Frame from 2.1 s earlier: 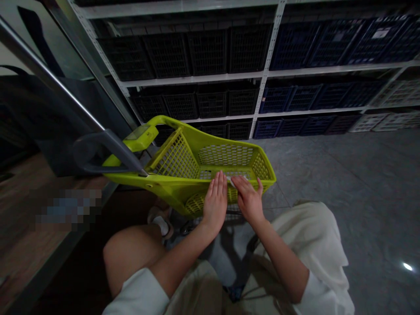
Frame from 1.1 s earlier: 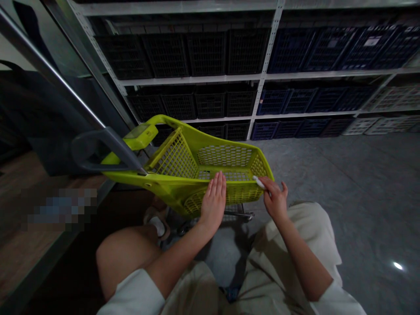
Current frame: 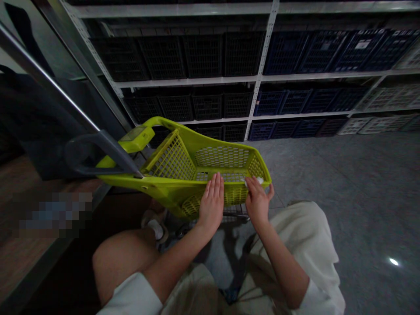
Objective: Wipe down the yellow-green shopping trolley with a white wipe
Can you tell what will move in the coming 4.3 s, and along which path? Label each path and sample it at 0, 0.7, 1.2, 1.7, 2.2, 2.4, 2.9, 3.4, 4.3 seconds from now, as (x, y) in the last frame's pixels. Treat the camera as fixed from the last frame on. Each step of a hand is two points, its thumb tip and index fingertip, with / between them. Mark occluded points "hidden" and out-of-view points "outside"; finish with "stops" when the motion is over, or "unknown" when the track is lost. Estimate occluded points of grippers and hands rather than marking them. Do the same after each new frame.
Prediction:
white wipe: (258, 180) (259, 182) (248, 182) (233, 178) (251, 183) (231, 179) (260, 182) (245, 181) (263, 183)
right hand: (251, 193)/(243, 179) (265, 193)/(257, 178) (261, 197)/(249, 180) (231, 195)/(220, 180) (254, 195)/(247, 179) (230, 196)/(220, 179) (266, 194)/(259, 179) (257, 197)/(246, 180) (271, 193)/(263, 180)

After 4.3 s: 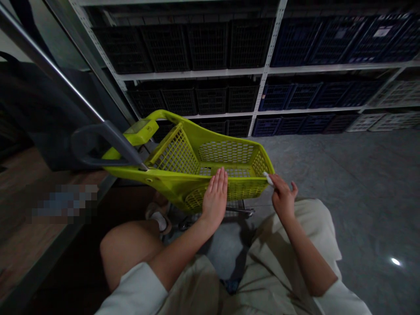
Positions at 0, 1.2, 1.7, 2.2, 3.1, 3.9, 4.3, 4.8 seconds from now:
white wipe: (268, 179) (250, 175) (247, 175) (265, 178) (252, 175) (237, 175) (267, 178) (240, 175)
right hand: (276, 190)/(268, 176) (247, 190)/(235, 175) (243, 189)/(232, 174) (273, 191)/(265, 175) (247, 189)/(238, 175) (234, 190)/(225, 174) (276, 192)/(267, 176) (242, 193)/(230, 176)

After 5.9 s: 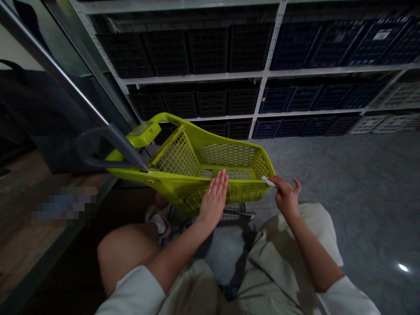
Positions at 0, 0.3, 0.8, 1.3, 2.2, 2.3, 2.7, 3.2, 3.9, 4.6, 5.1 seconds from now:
yellow-green shopping trolley: (198, 164) (204, 161) (212, 153) (214, 154) (211, 154) stops
white wipe: (268, 181) (270, 181) (235, 190) (232, 189) (230, 189) (226, 189) (245, 179) (249, 178) (253, 176) (247, 181) (250, 178)
left hand: (221, 194)/(227, 175) (220, 188)/(227, 171) (211, 187)/(217, 167) (213, 201)/(219, 177) (214, 212)/(215, 190) (213, 211)/(214, 189) (219, 211)/(221, 189) (222, 211)/(223, 190) (228, 211)/(226, 191) stops
right hand: (279, 191)/(269, 180) (283, 191)/(271, 180) (247, 204)/(234, 191) (249, 196)/(235, 189) (226, 201)/(217, 191) (221, 203)/(211, 193) (254, 187)/(244, 177) (261, 184)/(249, 176) (262, 182)/(252, 173) (248, 192)/(238, 183) (260, 184)/(250, 176)

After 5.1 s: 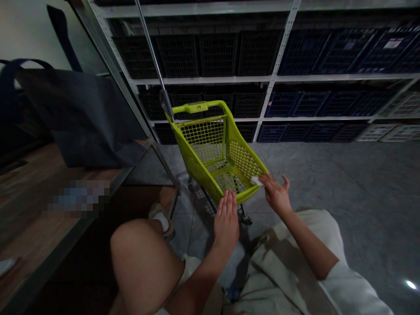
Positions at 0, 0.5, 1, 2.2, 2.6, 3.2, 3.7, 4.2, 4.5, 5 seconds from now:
white wipe: (257, 181) (260, 181) (252, 185) (240, 195) (239, 189) (236, 187) (238, 190) (249, 188) (248, 204) (246, 199)
left hand: (234, 214)/(234, 193) (232, 214)/(233, 194) (243, 198)/(238, 186) (237, 179)/(232, 183) (232, 177)/(232, 183) (228, 175)/(226, 175) (228, 174)/(231, 176) (238, 187)/(236, 178) (240, 190)/(240, 197) (246, 188)/(245, 189)
right hand: (267, 187)/(257, 179) (270, 188)/(259, 178) (256, 188)/(254, 182) (246, 193)/(248, 196) (253, 175)/(251, 181) (257, 171)/(255, 184) (251, 181)/(251, 168) (260, 189)/(258, 178) (263, 190)/(263, 192) (256, 188)/(246, 193)

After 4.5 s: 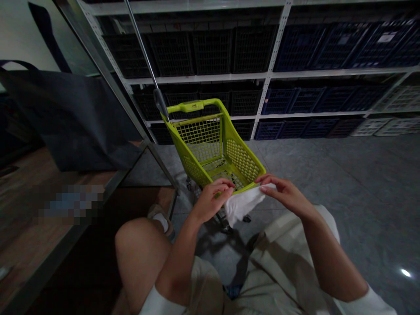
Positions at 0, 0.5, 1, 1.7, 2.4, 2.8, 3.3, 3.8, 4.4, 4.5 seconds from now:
white wipe: (244, 202) (243, 197) (248, 199) (249, 200) (247, 180) (243, 184) (238, 188) (231, 188) (230, 190) (243, 184)
left hand: (236, 188)/(236, 196) (242, 187)/(241, 187) (238, 191)/(238, 192) (235, 193)/(243, 202) (229, 203)/(229, 183) (226, 206)/(225, 189) (229, 210)/(227, 191) (228, 209)/(228, 190) (226, 211)/(226, 192) (224, 213)/(224, 191)
right hand: (259, 188)/(260, 190) (252, 186)/(243, 192) (263, 184)/(251, 184) (259, 194)/(252, 191) (251, 188)/(244, 176) (260, 192)/(246, 183) (252, 200)/(239, 190) (242, 205)/(228, 194) (244, 204)/(230, 192) (259, 196)/(245, 183)

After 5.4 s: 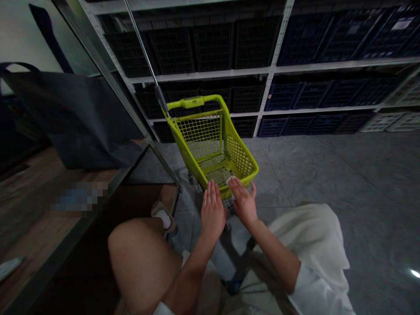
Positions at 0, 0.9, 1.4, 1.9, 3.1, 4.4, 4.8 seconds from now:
white wipe: (230, 180) (237, 179) (251, 176) (224, 185) (242, 178) (248, 175) (247, 175)
right hand: (239, 197)/(228, 179) (251, 192)/(236, 181) (261, 185)/(249, 170) (230, 196)/(217, 186) (247, 197)/(240, 176) (252, 195)/(244, 175) (260, 193)/(246, 176)

